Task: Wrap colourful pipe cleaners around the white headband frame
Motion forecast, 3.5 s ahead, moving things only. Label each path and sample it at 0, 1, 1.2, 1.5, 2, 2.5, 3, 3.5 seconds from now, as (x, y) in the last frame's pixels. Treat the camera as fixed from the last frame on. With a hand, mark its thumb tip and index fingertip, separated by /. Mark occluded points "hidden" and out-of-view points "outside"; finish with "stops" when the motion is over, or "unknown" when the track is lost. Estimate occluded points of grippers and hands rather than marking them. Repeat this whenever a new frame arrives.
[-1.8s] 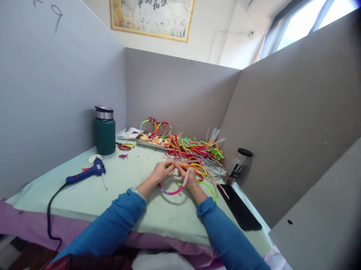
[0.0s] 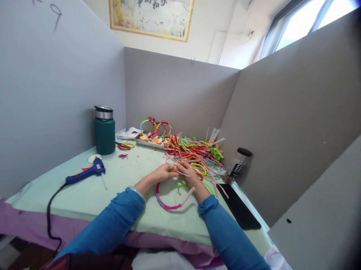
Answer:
headband partly wrapped in pink, purple and red: (160, 202) (165, 194) (163, 189) (163, 189) (163, 191) (163, 189) (162, 188) (160, 195)
orange pipe cleaner: (177, 168) (180, 163) (179, 164) (179, 164) (178, 164) (178, 162) (173, 155) (177, 162)
left hand: (181, 174)/(175, 176) (176, 164)/(176, 165) (174, 161)/(172, 165) (173, 162)/(171, 167) (175, 166)/(178, 164) (173, 164)/(176, 161) (173, 162)/(173, 169) (178, 165)/(176, 172)

